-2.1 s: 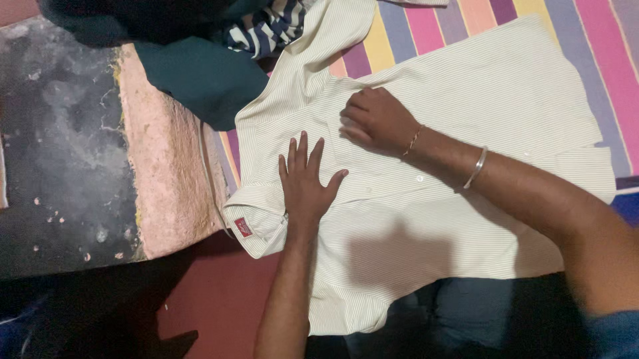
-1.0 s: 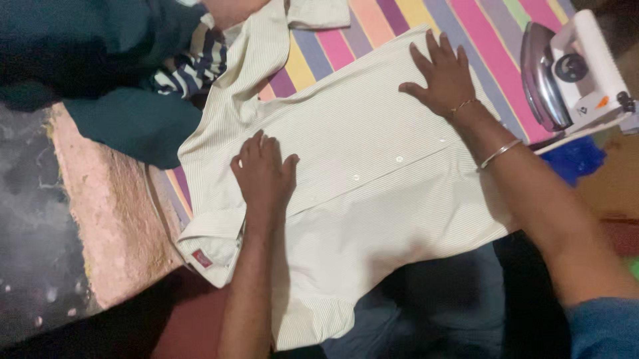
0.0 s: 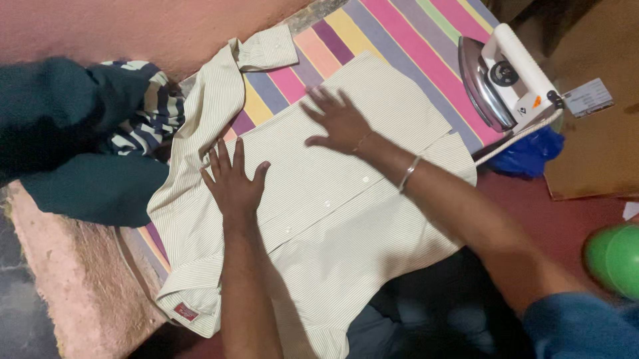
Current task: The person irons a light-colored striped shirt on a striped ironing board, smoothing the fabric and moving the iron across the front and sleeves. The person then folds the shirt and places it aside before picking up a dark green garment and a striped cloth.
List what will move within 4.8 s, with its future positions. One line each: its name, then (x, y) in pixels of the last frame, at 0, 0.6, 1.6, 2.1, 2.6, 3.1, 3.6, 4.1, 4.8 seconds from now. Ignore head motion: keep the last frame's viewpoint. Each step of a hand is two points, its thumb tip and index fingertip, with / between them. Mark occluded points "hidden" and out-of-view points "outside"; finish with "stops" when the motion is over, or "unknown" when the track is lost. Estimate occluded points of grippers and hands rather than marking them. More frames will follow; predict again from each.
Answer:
left hand: (269, 164)/(239, 140) (270, 165)/(240, 141) (292, 157)/(260, 131) (292, 154)/(258, 129) (291, 179)/(259, 158) (178, 208)/(157, 211) (165, 207)/(150, 210) (227, 217)/(196, 196) (228, 209)/(196, 189)
right hand: (308, 146)/(303, 105) (334, 141)/(346, 93) (329, 147)/(335, 95) (368, 113)/(374, 74) (371, 112)/(375, 75) (373, 112)/(379, 75) (374, 114)/(379, 78) (374, 111)/(378, 74) (299, 161)/(289, 123)

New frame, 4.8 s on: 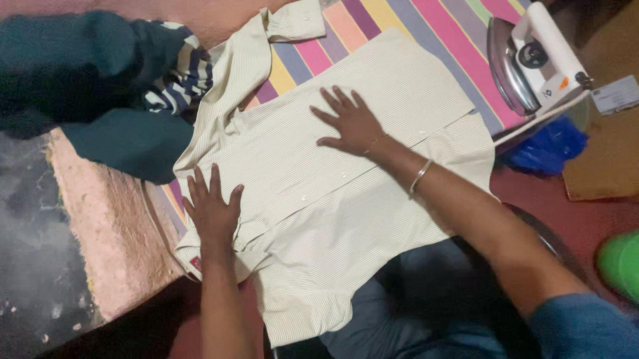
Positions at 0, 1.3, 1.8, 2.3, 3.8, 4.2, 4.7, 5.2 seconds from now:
white and chrome iron: (531, 63) (531, 63) (519, 78) (455, 85) (451, 92) stops
white power cord: (529, 125) (529, 125) (529, 125) (529, 125) (500, 142) (491, 163) (528, 229) (581, 222)
left hand: (244, 188)/(215, 166) (240, 190)/(212, 168) (240, 188)/(212, 165) (240, 188)/(214, 166) (433, 233)/(431, 224) (403, 193)/(403, 200) (424, 206)/(412, 206) (468, 260)/(465, 251)
right hand: (317, 146)/(310, 108) (361, 96)/(378, 52) (515, 65)/(545, 25) (449, 82)/(457, 52) (462, 178)/(451, 170) (467, 188)/(452, 182) (520, 177)/(502, 177) (595, 155)/(553, 167)

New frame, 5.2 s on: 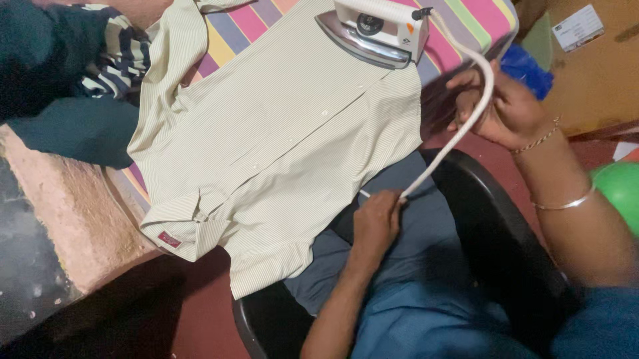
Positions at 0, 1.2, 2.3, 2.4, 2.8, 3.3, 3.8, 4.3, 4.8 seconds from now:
light striped shirt: (280, 142) (280, 142) (278, 146) (277, 147) (273, 147) (271, 148) (265, 151) stops
white power cord: (461, 135) (409, 177) (433, 189) (429, 191) (417, 193) (401, 200) (392, 217) (431, 239) (461, 226)
left hand: (403, 200)/(400, 192) (322, 200)/(319, 188) (255, 208)/(253, 201) (251, 212)/(245, 205) (248, 223)/(245, 216) (259, 238)/(265, 244) (261, 282)/(272, 284) (397, 312)/(383, 323) (318, 228)/(308, 212)
right hand: (490, 71)/(456, 91) (387, 214)/(367, 191) (396, 205)/(387, 204) (398, 205)/(388, 203) (397, 205)/(387, 202) (398, 213)/(388, 211) (406, 224)/(398, 225) (411, 168)/(420, 167) (428, 213)/(449, 193)

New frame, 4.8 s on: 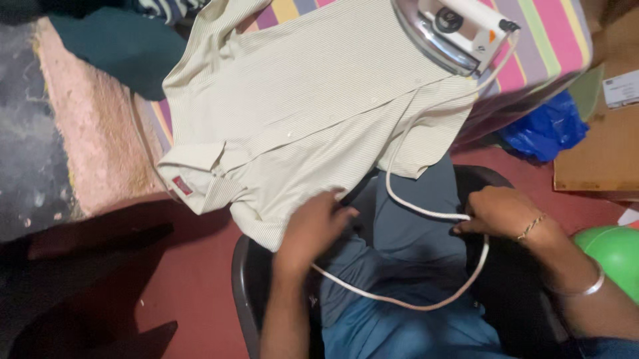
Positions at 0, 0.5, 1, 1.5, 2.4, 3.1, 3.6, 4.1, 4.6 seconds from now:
light striped shirt: (319, 120) (329, 117) (333, 117) (333, 117) (328, 122) stops
white and chrome iron: (449, 29) (449, 29) (449, 29) (449, 29) (446, 44) (425, 19) (416, 19) (397, 35) (386, 45)
white power cord: (482, 254) (469, 272) (510, 283) (522, 286) stops
left hand: (352, 213)/(343, 196) (356, 190)/(355, 179) (383, 208)/(384, 200) (436, 184)/(434, 178) (355, 99)/(342, 70) (341, 89)/(325, 58) (341, 89)/(324, 60) (309, 92)/(290, 60) (241, 102)/(212, 80)
right hand: (457, 232)/(482, 219) (440, 227)/(440, 200) (533, 254)/(513, 210) (521, 260)/(518, 231) (449, 30)/(458, 9) (421, 14)/outside (413, 14)/outside (396, 40)/(390, 13) (383, 52)/(384, 32)

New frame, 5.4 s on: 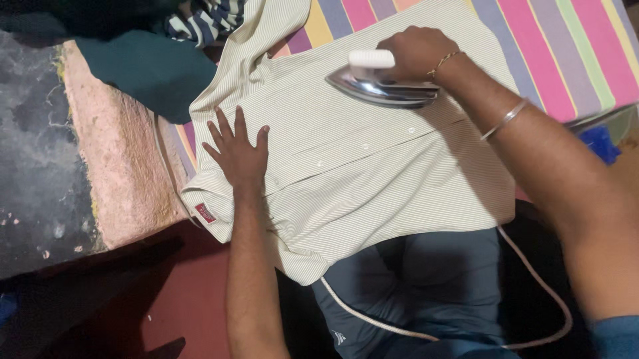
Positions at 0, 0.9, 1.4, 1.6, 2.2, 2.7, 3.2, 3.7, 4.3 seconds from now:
white and chrome iron: (382, 82) (352, 81) (342, 76) (343, 83) (335, 82) (330, 86) (324, 100) (327, 104) (325, 108)
right hand: (382, 85)/(380, 67) (351, 77)/(352, 58) (338, 70)/(343, 55) (339, 86)/(340, 61) (334, 85)/(331, 63) (331, 92)/(326, 69) (328, 110)/(321, 88) (330, 109)/(322, 87) (328, 115)/(323, 97)

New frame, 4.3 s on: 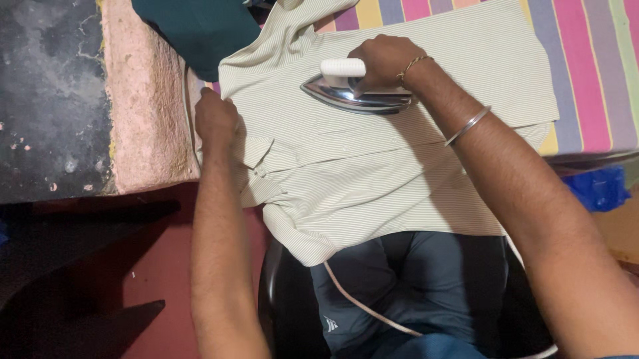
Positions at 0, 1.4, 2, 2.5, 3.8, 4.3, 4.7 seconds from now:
white and chrome iron: (356, 88) (356, 87) (357, 87) (347, 88) (291, 110) (277, 105) (280, 109)
white power cord: (384, 322) (384, 322) (384, 322) (384, 322) (384, 322) (384, 322) (585, 337)
left hand: (228, 98)/(211, 96) (230, 91)/(225, 100) (229, 85)/(219, 81) (269, 138)/(256, 119) (238, 143)/(225, 125) (241, 145)/(222, 121) (235, 150)/(219, 129)
right hand: (359, 95)/(356, 76) (360, 95)/(353, 71) (360, 93)/(354, 73) (349, 93)/(344, 71) (291, 114)/(278, 91) (267, 116)/(266, 82) (460, 156)/(472, 141)

